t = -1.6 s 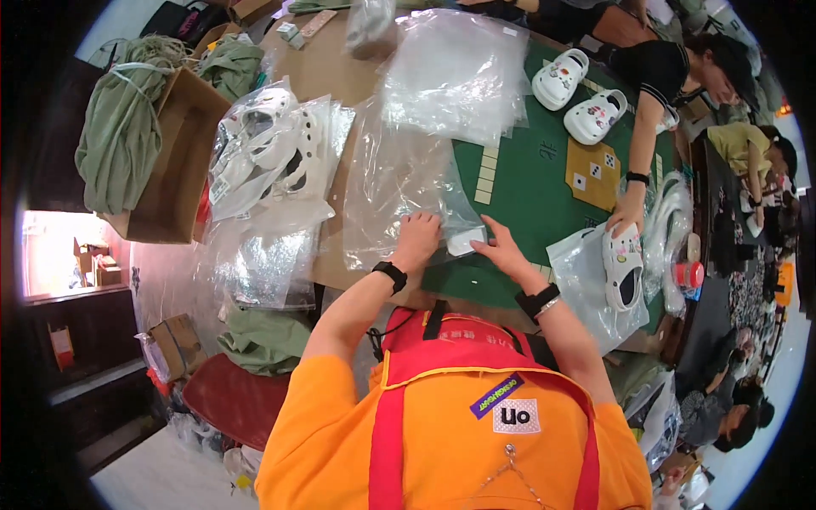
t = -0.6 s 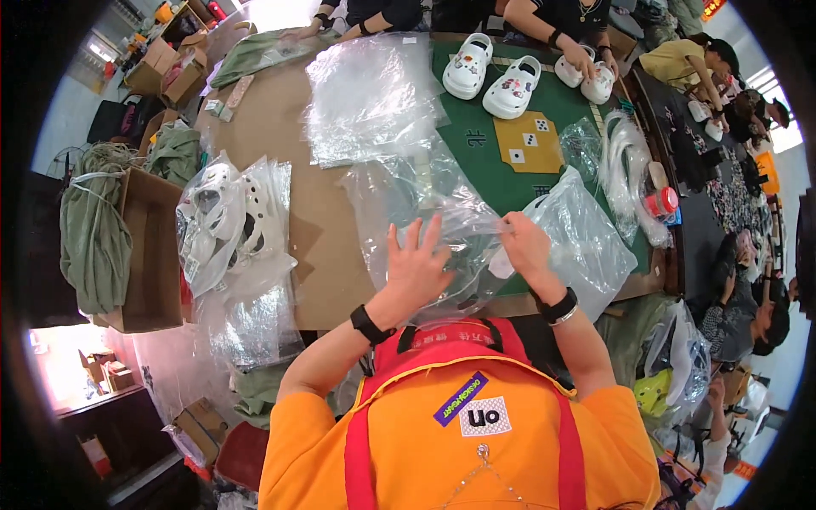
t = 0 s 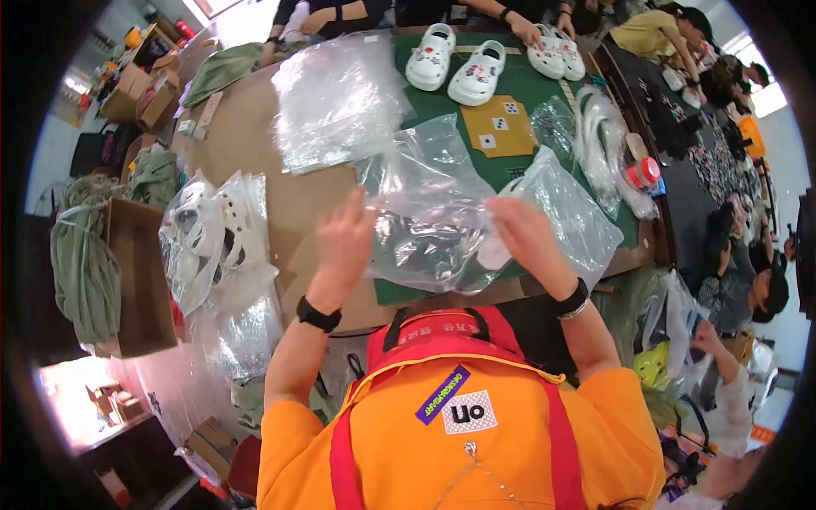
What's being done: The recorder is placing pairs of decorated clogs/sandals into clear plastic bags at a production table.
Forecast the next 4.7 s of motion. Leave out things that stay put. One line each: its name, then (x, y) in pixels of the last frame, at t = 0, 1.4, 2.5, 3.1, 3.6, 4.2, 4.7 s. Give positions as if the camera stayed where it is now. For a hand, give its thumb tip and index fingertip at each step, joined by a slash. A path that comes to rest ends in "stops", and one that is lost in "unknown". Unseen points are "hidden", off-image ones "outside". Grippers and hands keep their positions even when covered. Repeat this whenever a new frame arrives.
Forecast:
empty clear plastic bag with white label: (427, 214) (412, 208) (423, 202) (410, 198) (393, 221) (360, 244) (360, 244)
left hand: (361, 224)/(376, 205) (367, 279)/(379, 274) (417, 275)/(428, 263) (431, 242)/(442, 216) (342, 252)/(346, 242) (204, 289)/(179, 281) (190, 300)/(187, 292)
right hand: (500, 221)/(487, 206) (465, 278)/(453, 268) (482, 216)/(477, 208) (453, 258)/(443, 235) (428, 296)/(426, 293) (288, 253)/(289, 251) (220, 198)/(233, 193)

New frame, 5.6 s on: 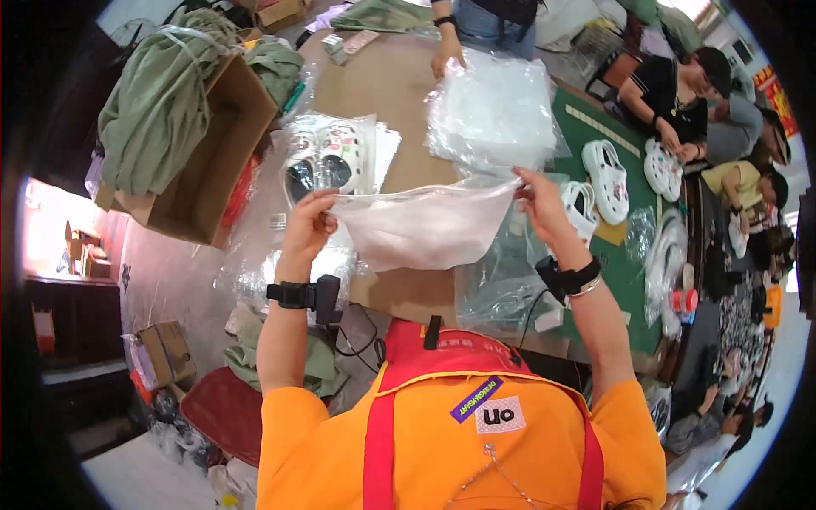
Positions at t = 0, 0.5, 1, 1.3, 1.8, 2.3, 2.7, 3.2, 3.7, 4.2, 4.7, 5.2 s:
bagged white clogs with red heart and yellow charms: (421, 227) (431, 231) (402, 224) (400, 225) (381, 241) (412, 287) (418, 292) (422, 286) (447, 252) (456, 248) stops
left hand: (329, 198)/(335, 190) (337, 175)/(330, 163) (520, 200)/(516, 196) (511, 200)/(502, 198) (479, 273)/(469, 268) (401, 328)/(410, 299) (399, 301)/(377, 283) (409, 305)/(381, 269) (438, 266)/(412, 232) (429, 296)/(402, 264) (428, 287)/(421, 276) (440, 285)/(445, 264)
right hand: (526, 171)/(516, 179) (527, 202)/(518, 199) (518, 206)/(511, 203) (514, 208)/(507, 206) (488, 275)/(485, 266) (471, 357)/(462, 353) (459, 369)/(454, 365) (455, 281)/(464, 260) (486, 260)/(494, 249) (482, 312)/(480, 323) (496, 325)/(492, 327) (495, 329)/(493, 327)

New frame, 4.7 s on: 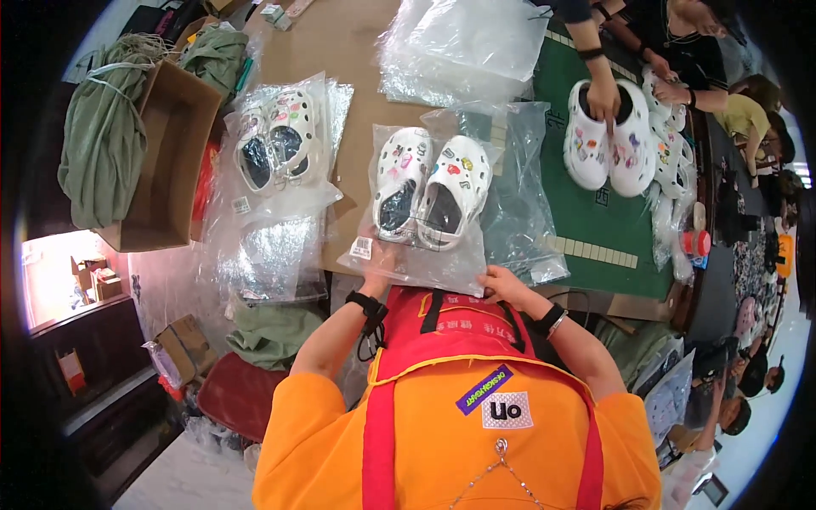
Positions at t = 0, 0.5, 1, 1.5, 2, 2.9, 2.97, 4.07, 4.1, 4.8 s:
left hand: (400, 244)/(393, 233) (411, 241)/(413, 217) (420, 274)/(433, 259) (456, 304)/(464, 295) (473, 293)/(473, 289) (463, 288)/(462, 286) (467, 287)/(466, 285) (419, 274)/(419, 270) (415, 273)/(415, 270) (360, 272)/(357, 268)
right hand: (478, 277)/(475, 279) (477, 282)/(476, 279) (481, 285)/(480, 287) (478, 285)/(478, 273) (481, 280)/(481, 266) (507, 273)/(506, 264) (499, 273)/(496, 270) (484, 280)/(488, 290) (483, 281)/(488, 291) (485, 286)/(491, 296)

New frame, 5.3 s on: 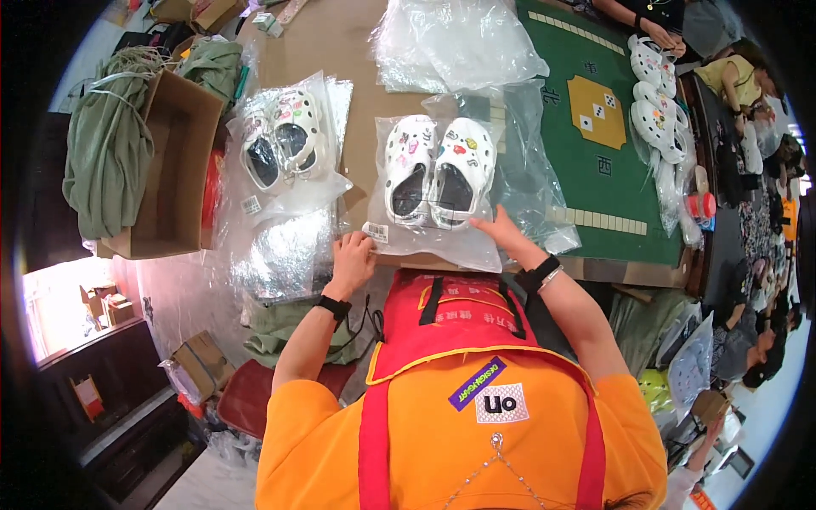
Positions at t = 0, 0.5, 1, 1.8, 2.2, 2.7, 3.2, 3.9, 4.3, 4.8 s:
bagged white clogs with red heart and yellow charms: (436, 176) (434, 174) (395, 139) (587, 207) (629, 255) (620, 265) (624, 252) (692, 282) (678, 267) (678, 267)
left hand: (374, 254)/(370, 244) (402, 203)/(393, 199) (352, 197)/(352, 181) (548, 213)/(542, 174) (607, 250)/(596, 233) (596, 263)/(576, 254) (599, 264)/(581, 254) (592, 251)/(584, 246) (498, 252)/(491, 247) (382, 238)/(381, 233)
right hand: (475, 217)/(489, 206) (455, 211)/(459, 207) (422, 210)/(457, 193) (591, 281)/(589, 258) (628, 312)/(644, 294) (626, 306)/(620, 301) (614, 297)/(619, 289) (685, 317)/(683, 308) (674, 297)/(680, 306) (586, 248)/(596, 226)

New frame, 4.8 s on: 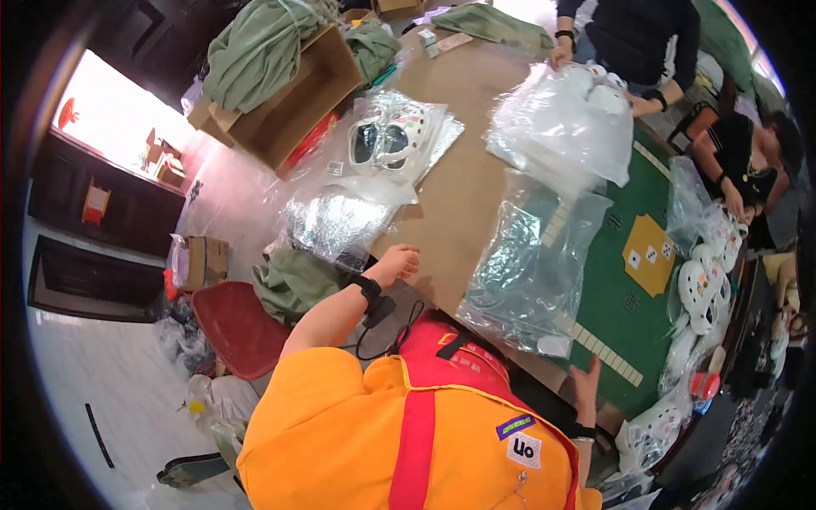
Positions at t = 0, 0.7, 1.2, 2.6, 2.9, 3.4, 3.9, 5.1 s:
bagged white clogs with pink and green charms: (386, 140) (390, 140) (394, 107) (447, 206) (441, 204) (433, 208) (447, 213) (444, 173)
left hand: (417, 255)/(419, 252) (371, 182)/(376, 191) (370, 113)/(370, 118) (487, 204)/(488, 192) (494, 216)/(503, 205) (480, 211)/(479, 202) (398, 159)/(395, 157) (404, 127)/(391, 120)
right hand: (577, 368)/(597, 354) (553, 358)/(570, 348) (565, 301)/(580, 278) (516, 224)/(513, 223) (513, 223)/(509, 220) (519, 236)/(516, 232) (548, 242)/(544, 239) (538, 207)/(545, 203)

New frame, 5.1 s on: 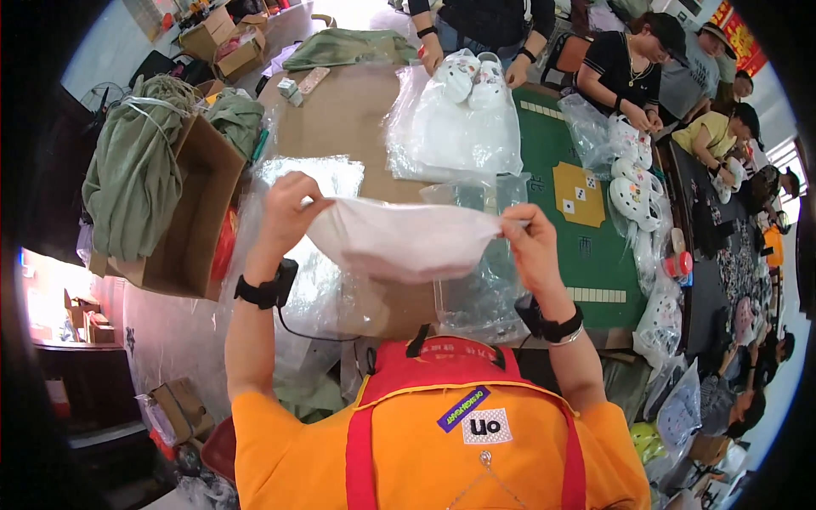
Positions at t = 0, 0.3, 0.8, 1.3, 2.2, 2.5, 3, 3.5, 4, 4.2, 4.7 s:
bagged white clogs with pink and green charms: (405, 240) (403, 230) (405, 262) (406, 260) (595, 273) (643, 311) (664, 328) (671, 336) (665, 347) (654, 343) (681, 350)
left hand: (330, 205)/(314, 203) (343, 277)/(333, 273) (369, 313)/(362, 303) (381, 287)/(393, 295) (556, 307)/(553, 311) (616, 323)/(613, 329) (645, 333)/(638, 335) (644, 325)/(641, 331) (642, 334)/(634, 344) (625, 337)/(617, 347) (667, 348)/(664, 336)
right hand: (501, 227)/(504, 219) (483, 274)/(484, 270) (466, 300)/(475, 293) (432, 292)/(427, 291) (594, 322)/(601, 318) (649, 346)/(644, 336) (661, 369)/(655, 354) (656, 380)/(652, 367) (652, 381)/(648, 382) (641, 379)/(637, 382) (675, 381)/(672, 370)

